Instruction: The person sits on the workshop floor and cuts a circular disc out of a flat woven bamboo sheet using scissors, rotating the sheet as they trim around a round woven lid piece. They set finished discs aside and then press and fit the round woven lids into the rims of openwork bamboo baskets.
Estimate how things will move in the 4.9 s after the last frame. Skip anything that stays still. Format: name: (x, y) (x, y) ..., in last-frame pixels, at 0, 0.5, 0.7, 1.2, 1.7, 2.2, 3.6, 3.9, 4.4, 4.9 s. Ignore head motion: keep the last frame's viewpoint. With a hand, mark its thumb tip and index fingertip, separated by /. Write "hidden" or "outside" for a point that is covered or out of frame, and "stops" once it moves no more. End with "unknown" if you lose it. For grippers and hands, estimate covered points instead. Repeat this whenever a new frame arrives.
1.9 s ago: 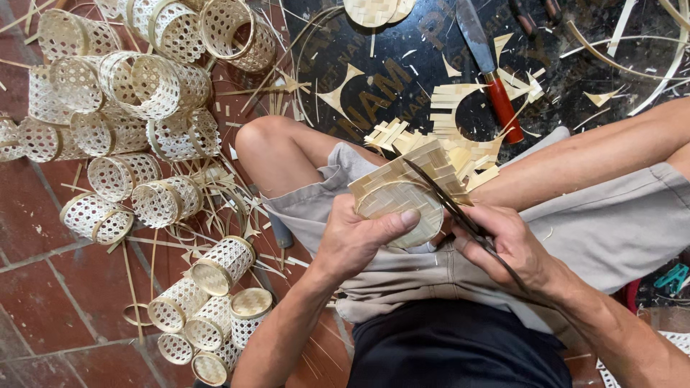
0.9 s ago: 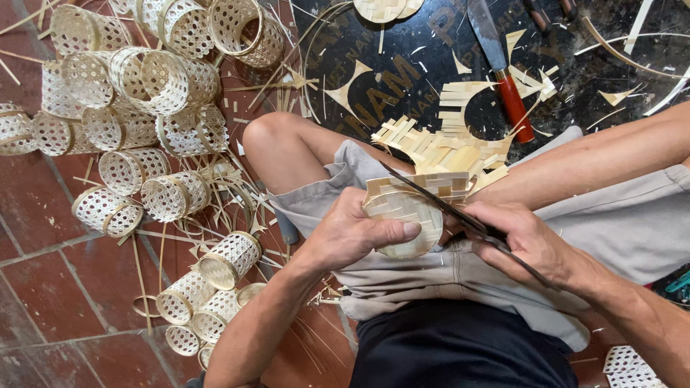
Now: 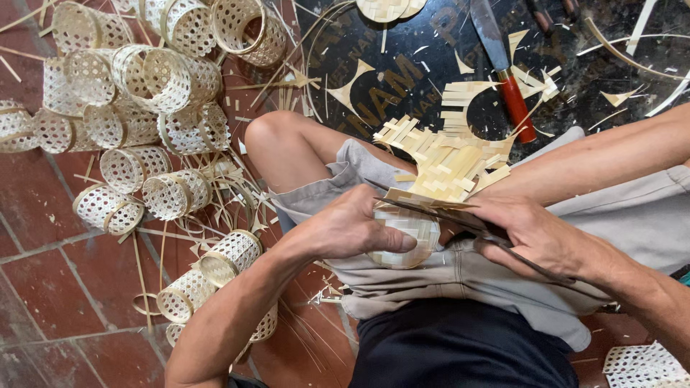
large black scissors: (470, 224) (461, 218) (441, 179) (504, 125) (496, 138) (446, 172) (479, 201) (481, 201) (489, 209) (493, 212)
round rimmed woven lid: (403, 234) (395, 231) (388, 223) (419, 182) (408, 162) (392, 154) (415, 180) (418, 193) (420, 202) (421, 214)
flat woven bamboo disc piece: (418, 202) (407, 197) (390, 193) (428, 144) (412, 128) (398, 115) (434, 153) hidden hidden hidden
small arched woven offcut: hidden hidden (375, 109) (375, 87) stops
left hand: (410, 246)/(414, 222) (401, 240)/(395, 205) (401, 236)/(405, 219) (391, 208)/(417, 171) (415, 161)/(415, 137) (396, 153)/(391, 135) (425, 185)/(423, 165) (431, 197)/(432, 174) (433, 210)/(441, 194) (434, 226)/(443, 211)
right hand: (484, 244)/(451, 223) (461, 230)/(447, 224) (443, 217)/(429, 196) (449, 190)/(453, 151) (450, 178)/(456, 142) (431, 205)/(428, 183) (462, 224)/(455, 211) (464, 227)/(451, 197) (478, 231)/(459, 204) (493, 231)/(478, 197)

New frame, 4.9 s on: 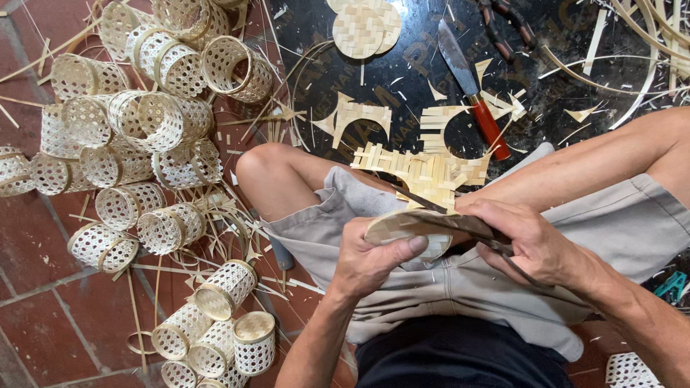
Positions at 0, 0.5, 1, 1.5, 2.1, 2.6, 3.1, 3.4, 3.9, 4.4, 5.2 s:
large black scissors: (472, 228) (473, 226) (480, 221) (611, 235) stops
round rimmed woven lid: (408, 234) (406, 237) (404, 238) (419, 211) (485, 181) (540, 73) outside hidden hidden hidden hidden
flat woven bamboo disc piece: hidden hidden hidden hidden (386, 91) (384, 26) stops
large woven bamboo scrap sheet: (431, 169) (431, 169) (431, 169) (431, 169) (431, 169) (431, 169) (446, 179) (437, 183) (413, 182) (429, 176) (425, 118)
small arched woven offcut: (358, 114) (358, 114) (358, 114) (358, 114) (358, 114) (358, 114) (358, 114) (358, 114) (365, 141) hidden hidden
left hand: (421, 245)/(429, 230) (420, 251)/(425, 231) (410, 243)/(417, 227) (423, 217)/(425, 207) (362, 75)/(365, 82) (390, 192)/(408, 115) (412, 163)/(412, 109) (390, 163)/(386, 157) (366, 156)/(356, 114) (396, 178)/(390, 157) (386, 130)/(379, 112)
right hand: (479, 246)/(461, 214) (480, 243)/(459, 207) (504, 244)/(483, 211) (607, 282)/(651, 257) (511, 190)/(511, 183) (579, 75)/(583, 69) outside outside (418, 181)/(415, 121) (422, 141)/(423, 132) (491, 75)/(475, 65)

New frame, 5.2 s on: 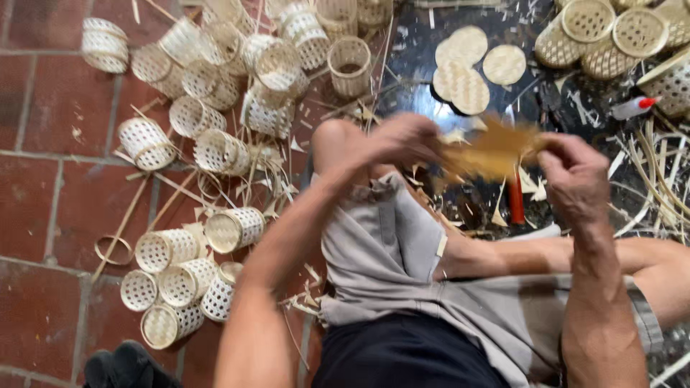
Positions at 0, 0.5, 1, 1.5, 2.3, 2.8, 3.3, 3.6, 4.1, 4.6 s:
large woven bamboo scrap sheet: (491, 151) (125, 315) outside (113, 386) hidden hidden (151, 344) (151, 344) hidden hidden
openwork bamboo basket: (349, 67) (349, 67) (349, 67) (349, 67) (349, 67) (349, 67) (349, 67) (349, 67) (426, 103) (514, 199)
left hand: (437, 162)/(436, 148) (150, 338)/(146, 328) outside/(117, 387) outside (191, 153)/(184, 159) (160, 264)/(151, 260) (195, 222)/(190, 219) (330, 115)/(330, 97) (402, 138)/(406, 132) (459, 210)/(467, 199)
right hand: (533, 158)/(524, 146) (435, 199)/(433, 185) (422, 108)/(428, 98) (398, 108)/(395, 102) (500, 190)/(520, 178) unknown

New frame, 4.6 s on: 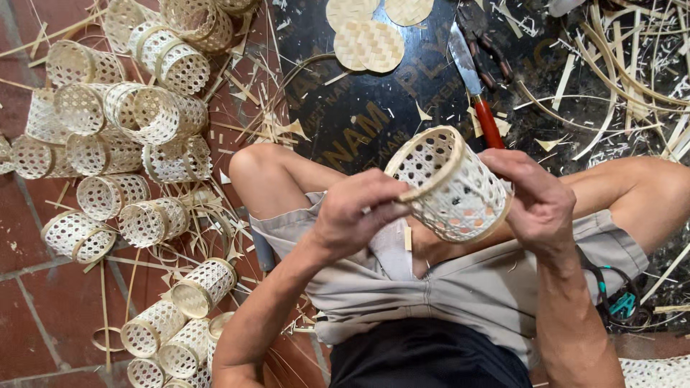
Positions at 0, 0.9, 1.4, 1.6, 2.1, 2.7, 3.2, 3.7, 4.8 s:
flat woven bamboo disc piece: (381, 47) (383, 56) (404, 131) (403, 133) (406, 142) (406, 148) (403, 150) hidden hidden
openwork bamboo basket: (450, 185) (407, 147) (404, 139) (405, 139) (407, 146) (406, 149) (402, 148) (418, 145) (406, 150)
left hand: (403, 204)/(407, 191) (390, 151)/(383, 134) (388, 145)/(379, 115) (390, 147)/(386, 121) (391, 138)/(390, 128) (389, 142)/(389, 124) (387, 135)/(382, 124) (399, 118)/(405, 128) (390, 118)/(403, 127)
right hand: (496, 184)/(490, 159) (391, 54)/(397, 23) (428, 136)/(421, 121) (423, 134)/(418, 127) (416, 135)/(421, 124) (409, 155)/(424, 136) (413, 134)/(423, 120) (414, 175)/(402, 150) (394, 184)/(395, 170)

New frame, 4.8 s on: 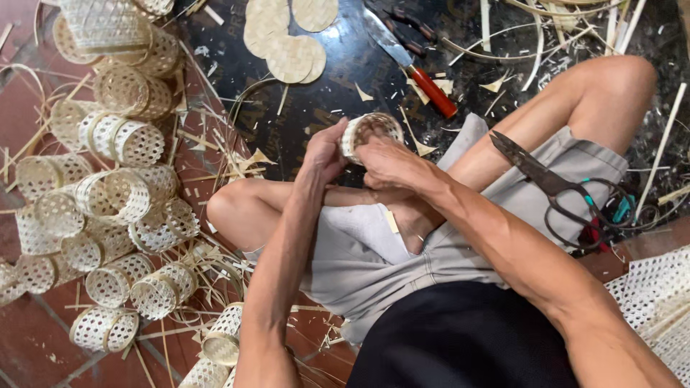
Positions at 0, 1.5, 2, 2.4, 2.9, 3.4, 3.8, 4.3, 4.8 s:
flat woven bamboo disc piece: hidden hidden hidden hidden hidden hidden (375, 149) (384, 151) (351, 141)
openwork bamboo basket: (371, 138) (365, 152) (373, 158) (364, 141) (374, 144) (368, 144) (375, 145) (384, 145) (349, 132)
left hand: (346, 114)/(361, 118) (340, 134)/(343, 132) (353, 134)/(360, 135) (340, 130)/(347, 128) (350, 129)/(358, 131) (338, 133)/(337, 123) (353, 139)/(344, 130) (361, 148)/(356, 139) (329, 143)/(326, 135)
right hand: (372, 174)/(368, 160) (365, 188)/(366, 174) (370, 187)/(373, 169) (364, 179)/(362, 161) (373, 175)/(365, 162) (368, 172)/(364, 160) (437, 63)/(440, 63) (463, 96)/(464, 86) (454, 165)/(451, 149)

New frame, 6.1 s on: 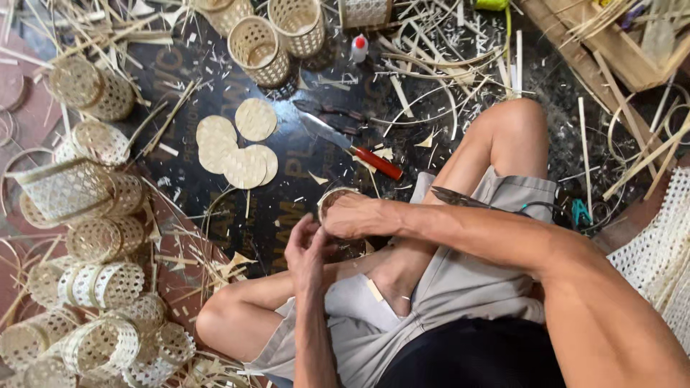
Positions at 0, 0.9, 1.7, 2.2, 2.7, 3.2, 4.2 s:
flat woven bamboo disc piece: hidden (355, 207) (359, 225) (362, 227) (365, 229) (348, 208) (347, 217)
openwork bamboo basket: (339, 207) (351, 200) (362, 229) (352, 223) (366, 226) (349, 208) (348, 217)
left hand: (323, 228)/(318, 220) (323, 218)/(321, 209) (325, 222)/(336, 217) (315, 224)/(338, 213) (338, 237)/(323, 222) (333, 233)/(318, 216) (347, 223)/(314, 210)
right hand: (341, 227)/(343, 222) (376, 159)/(374, 154) (380, 212)/(363, 200) (382, 207)/(362, 200) (390, 187)/(376, 170) (365, 200)/(356, 179) (353, 215)/(345, 190)

